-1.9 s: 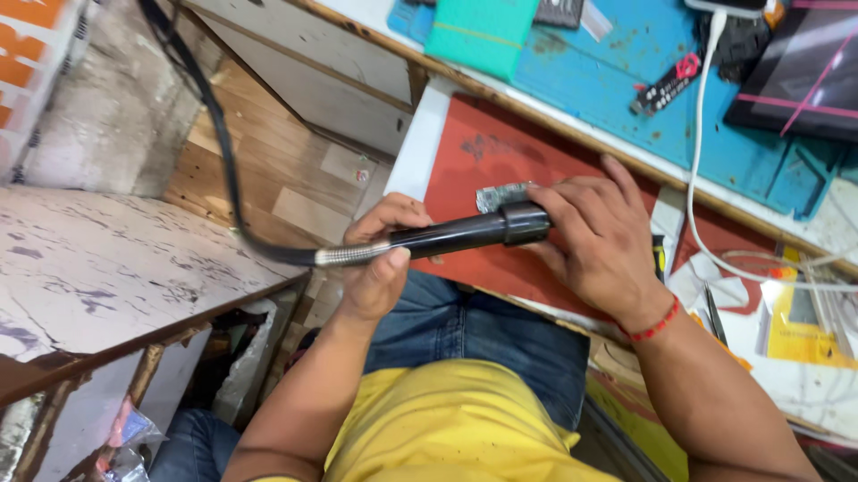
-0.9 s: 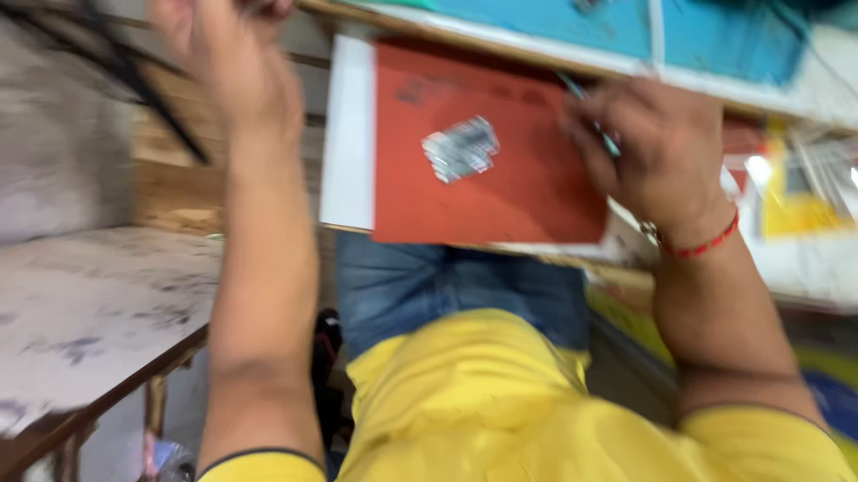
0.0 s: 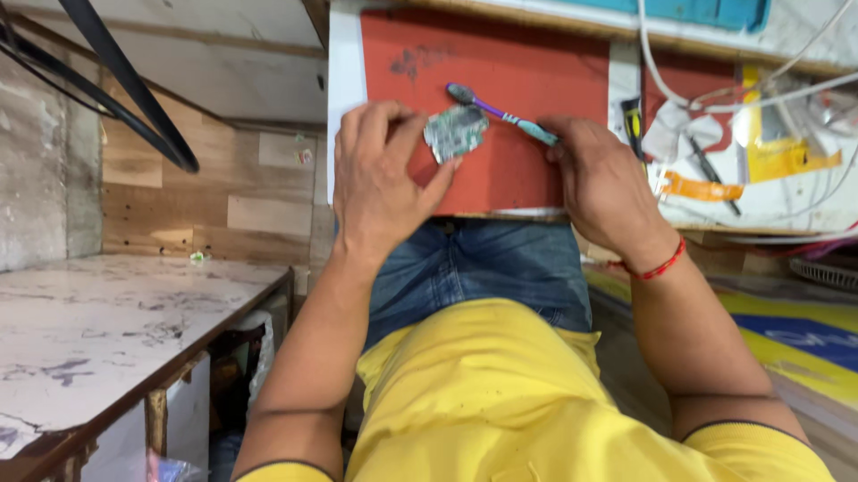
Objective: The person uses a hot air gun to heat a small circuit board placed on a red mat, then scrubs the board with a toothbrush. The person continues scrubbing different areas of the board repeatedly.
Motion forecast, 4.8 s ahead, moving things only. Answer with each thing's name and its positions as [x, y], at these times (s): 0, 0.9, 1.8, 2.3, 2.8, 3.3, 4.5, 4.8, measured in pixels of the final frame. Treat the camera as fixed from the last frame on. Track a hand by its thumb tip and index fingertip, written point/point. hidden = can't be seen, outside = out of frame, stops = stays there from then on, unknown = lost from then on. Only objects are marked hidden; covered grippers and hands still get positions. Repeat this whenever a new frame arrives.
purple and teal toothbrush: [501, 115] [466, 161] [494, 120] [492, 107] [489, 138] [472, 158] [478, 134] [495, 94]
small green circuit board: [456, 133] [456, 131] [468, 124] [459, 132] [464, 135] [469, 135] [465, 107] [463, 111]
left hand: [451, 167]/[429, 126] [448, 167]/[425, 129] [460, 162]/[430, 130] [458, 163]/[430, 123] [458, 167]/[427, 133] [458, 171]/[426, 134] [462, 150]/[424, 103] [457, 153]/[427, 113]
right hand: [559, 155]/[546, 127] [526, 187]/[486, 147] [544, 176]/[499, 135] [537, 165]/[496, 120] [536, 169]/[491, 128] [532, 171]/[485, 147] [529, 173]/[492, 126] [531, 170]/[495, 129]

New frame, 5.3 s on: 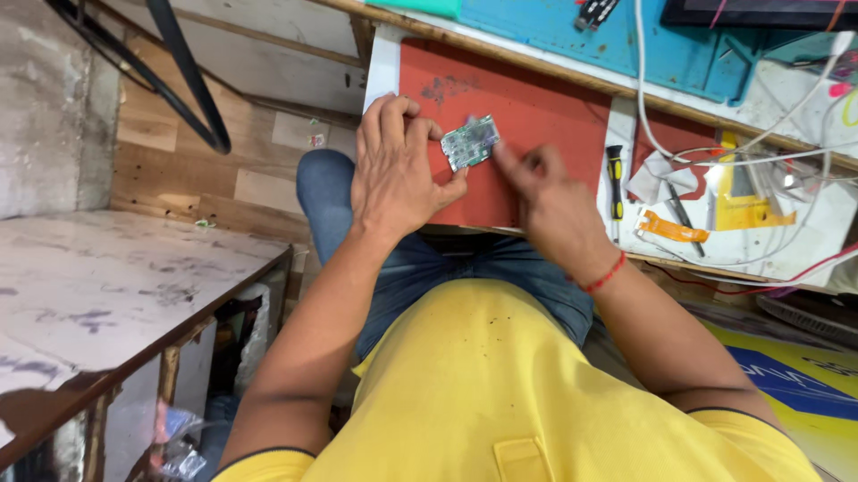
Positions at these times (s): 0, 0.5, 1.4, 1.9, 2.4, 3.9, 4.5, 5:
purple and teal toothbrush: [492, 141] [499, 155] [492, 125] [490, 140] [474, 161] [481, 133] [483, 163] [498, 151]
right hand: [527, 185]/[500, 140] [541, 196]/[512, 152] [530, 187]/[504, 143] [529, 186]/[500, 142] [526, 189]/[492, 151] [525, 187]/[491, 147] [536, 196]/[498, 152] [531, 183]/[502, 141]

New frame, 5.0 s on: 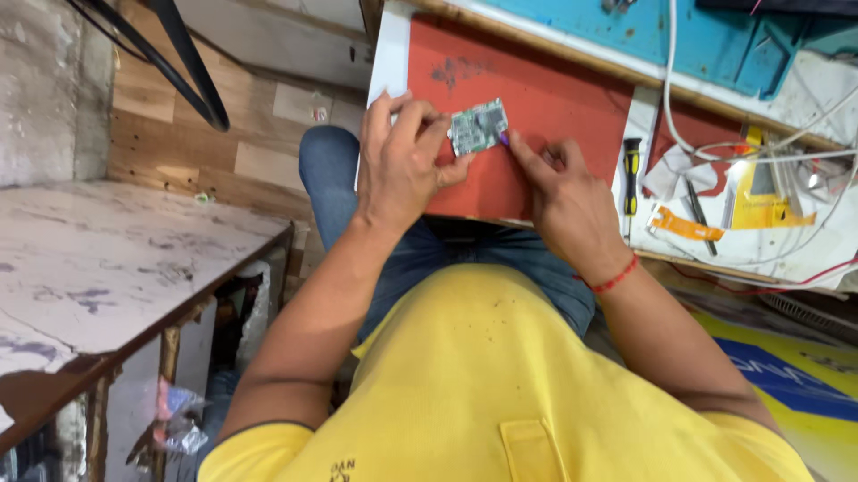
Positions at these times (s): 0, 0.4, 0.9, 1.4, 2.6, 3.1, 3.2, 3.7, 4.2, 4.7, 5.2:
purple and teal toothbrush: [503, 137] [519, 129] [503, 144] [496, 132] [501, 102] [503, 100] [474, 142] [481, 132] [476, 141] [471, 140] [492, 129]
right hand: [536, 171]/[507, 126] [549, 182]/[522, 136] [549, 187]/[523, 138] [530, 183]/[500, 136] [534, 167]/[504, 126] [534, 159]/[503, 118] [528, 170]/[492, 131] [523, 164]/[491, 125] [519, 163]/[491, 121] [522, 174]/[489, 136] [526, 162]/[496, 122]

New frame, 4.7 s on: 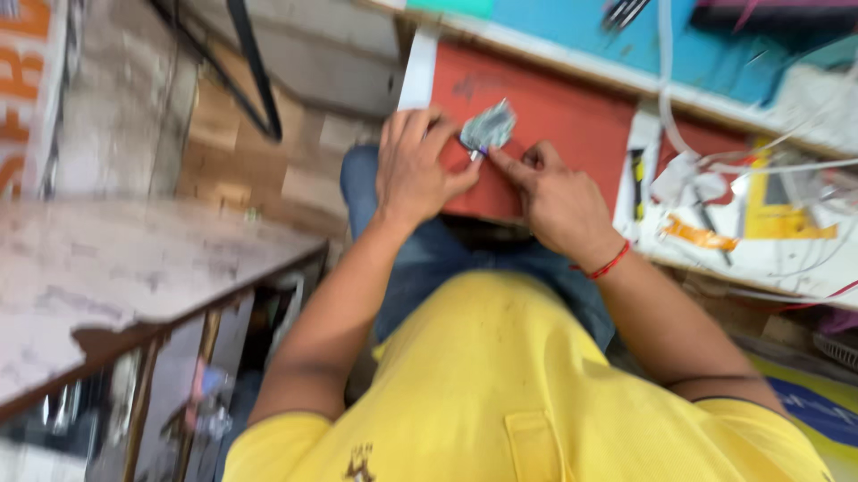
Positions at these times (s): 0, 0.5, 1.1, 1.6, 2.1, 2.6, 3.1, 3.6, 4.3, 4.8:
purple and teal toothbrush: [484, 149] [504, 138] [500, 120] [494, 136] [495, 138] [511, 124] [515, 114] [516, 102] [513, 103] [512, 115]
small green circuit board: [488, 129] [489, 128] [486, 116] [491, 119] [493, 119] [493, 121] [492, 121] [488, 116] [487, 117] [488, 108]
right hand: [531, 180]/[501, 145] [535, 169]/[507, 132] [535, 159]/[507, 120] [542, 166]/[509, 124] [535, 164]/[503, 127] [540, 163]/[510, 125] [545, 173]/[518, 133] [544, 160]/[517, 122] [545, 162]/[517, 125] [550, 164]/[522, 120]

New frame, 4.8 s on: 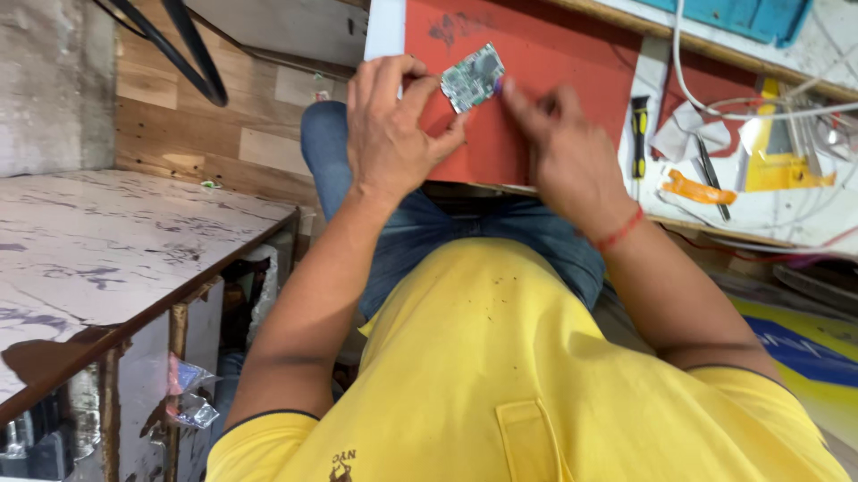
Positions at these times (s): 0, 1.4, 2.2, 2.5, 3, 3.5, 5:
purple and teal toothbrush: [499, 84] [484, 87] [474, 118] [487, 101] [488, 91] [489, 84] [495, 77]
right hand: [542, 139]/[510, 90] [531, 149]/[500, 102] [529, 151]/[493, 106] [524, 148]/[488, 102] [524, 147]/[492, 104] [525, 142]/[494, 102] [533, 138]/[501, 96]

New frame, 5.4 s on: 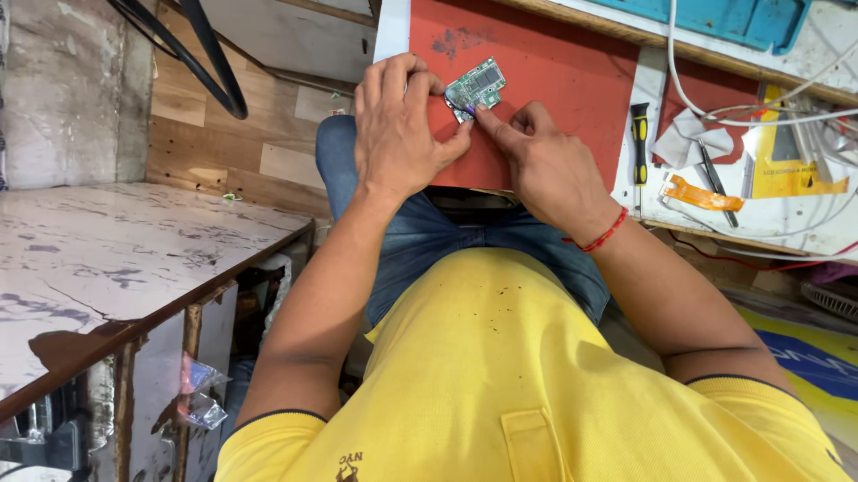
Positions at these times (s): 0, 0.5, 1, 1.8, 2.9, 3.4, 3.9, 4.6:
purple and teal toothbrush: [472, 110] [468, 112] [470, 113] [471, 112] [494, 76] [494, 72] [494, 77] [475, 104]

